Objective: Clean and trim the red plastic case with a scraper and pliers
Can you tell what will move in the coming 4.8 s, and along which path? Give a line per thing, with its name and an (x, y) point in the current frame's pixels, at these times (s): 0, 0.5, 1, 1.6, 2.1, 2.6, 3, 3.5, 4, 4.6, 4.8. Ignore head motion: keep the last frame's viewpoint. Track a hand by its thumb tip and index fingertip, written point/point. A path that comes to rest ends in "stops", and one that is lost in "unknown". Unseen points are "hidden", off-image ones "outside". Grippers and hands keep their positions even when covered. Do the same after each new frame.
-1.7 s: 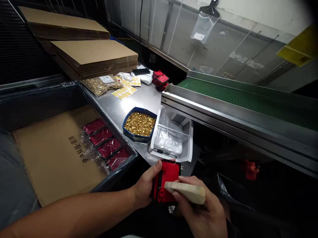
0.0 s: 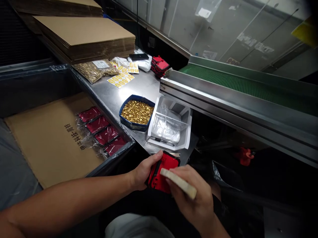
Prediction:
red and black plastic case: (163, 172) (162, 168) (164, 174) (170, 173) (171, 178) (171, 180) (172, 169) (172, 169) (172, 187) (172, 191) (172, 192)
beige flat scraper: (178, 182) (175, 172) (198, 145) (190, 140) stops
small metal clipper pliers: (177, 158) (177, 158) (177, 158) (177, 158) (177, 158) (177, 158) (177, 158) (179, 169) (199, 175) (201, 185) (201, 184)
left hand: (160, 151)/(173, 166) (162, 150)/(173, 163) (161, 150)/(177, 165) (177, 203)/(182, 158) (173, 211)/(181, 163) (174, 214)/(182, 166) (171, 191)/(178, 156) (174, 197)/(178, 157) (173, 218)/(184, 172) (174, 223)/(184, 175) (173, 218)/(184, 175)
right hand: (173, 182)/(171, 172) (171, 179)/(170, 170) (195, 143)/(200, 143) (183, 184)/(179, 163) (185, 179)/(178, 166) (177, 187)/(176, 166) (181, 160)/(183, 156) (178, 170)/(178, 167) (200, 180)/(202, 166) (200, 192)/(200, 180) (200, 190)/(199, 179)

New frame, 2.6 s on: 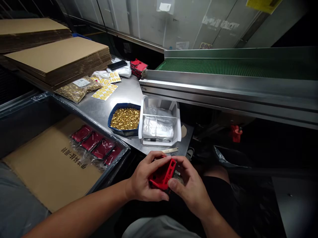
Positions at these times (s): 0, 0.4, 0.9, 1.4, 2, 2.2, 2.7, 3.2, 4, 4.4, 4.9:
red and black plastic case: (163, 175) (160, 165) (161, 165) (165, 181) (165, 185) (165, 185) (165, 183) (165, 183) (156, 167) (158, 169) (173, 204)
small metal clipper pliers: (177, 172) (177, 172) (188, 165) hidden (178, 184) (174, 181) (174, 177) (172, 178) (162, 193) (161, 166) (185, 167)
left hand: (169, 206)/(171, 159) (161, 185)/(165, 151) (165, 190)/(166, 152) (172, 210)/(172, 164) (173, 214)/(172, 167) (172, 210)/(172, 167) (173, 210)/(170, 165) (172, 210)/(171, 165) (164, 192)/(163, 149) (166, 197)/(165, 151) outside/(178, 195)
right hand: (169, 180)/(169, 161) (178, 153)/(180, 149) (177, 163)/(178, 160) (191, 168)/(193, 154) (190, 179)/(190, 167) (190, 177)/(190, 167) (191, 176)/(192, 165) (189, 176)/(189, 166) (197, 191)/(193, 177) (197, 156)/(194, 151) (181, 166)/(182, 162)

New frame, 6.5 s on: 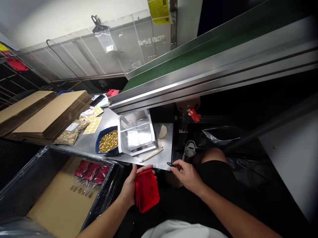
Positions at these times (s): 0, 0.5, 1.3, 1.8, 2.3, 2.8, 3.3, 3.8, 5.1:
red and black plastic case: (147, 190) (143, 192) (133, 182) (134, 183) (139, 187) (144, 190) (143, 190) stops
small metal clipper pliers: (173, 165) (143, 172) (133, 173) (134, 173) (134, 172) (136, 172) (136, 170) (136, 173) (136, 173)
left hand: (138, 163)/(151, 166) (130, 163)/(150, 163) (120, 159)/(143, 157) (120, 159)/(144, 158) (127, 159)/(147, 160) (133, 160)/(150, 163) (133, 160)/(150, 163) (132, 160)/(148, 163) (133, 160)/(147, 164)
right hand: (171, 167)/(173, 167) (143, 179)/(143, 172) (131, 178)/(133, 175) (134, 177)/(134, 177) (134, 177)/(135, 173) (138, 175)/(137, 174) (139, 176)/(134, 170) stops

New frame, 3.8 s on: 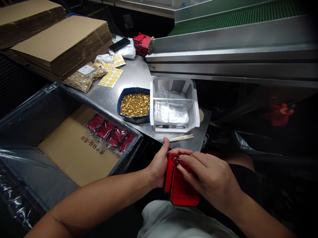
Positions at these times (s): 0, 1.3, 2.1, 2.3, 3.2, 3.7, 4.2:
red and black plastic case: (182, 181) (181, 183) (181, 184) (180, 184) (194, 168) (191, 173) (198, 172)
small metal clipper pliers: (179, 161) (179, 161) (180, 160) (180, 161) (210, 145) (197, 146) (202, 144)
left hand: (166, 139)/(190, 152) (167, 139)/(192, 153) (168, 139)/(192, 153) (169, 139)/(192, 155) (187, 163)/(192, 149) (201, 185)/(194, 164) (198, 184)/(202, 158)
right hand: (183, 167)/(180, 158) (185, 168)/(180, 158) (186, 167)/(180, 158) (186, 166)/(179, 156) (219, 143)/(203, 149) (203, 148)/(195, 155) (210, 142)/(197, 151)

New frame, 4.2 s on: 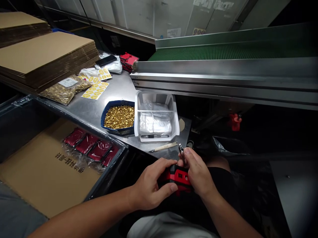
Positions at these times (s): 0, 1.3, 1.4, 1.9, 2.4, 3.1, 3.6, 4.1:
red and black plastic case: (177, 177) (174, 173) (175, 173) (178, 177) (176, 175) (182, 172) (175, 194) (176, 184)
small metal clipper pliers: (181, 151) (194, 154) (194, 153) (193, 152) (192, 155) (205, 148) (185, 155) (182, 151)
left hand: (176, 188)/(179, 163) (178, 192)/(164, 172) (176, 190)/(165, 171) (177, 189)/(173, 175) (177, 188)/(168, 179) (171, 182)/(172, 181) (175, 175)/(178, 171) (180, 197)/(179, 163)
right hand: (186, 148)/(178, 158) (197, 151)/(188, 155) unknown

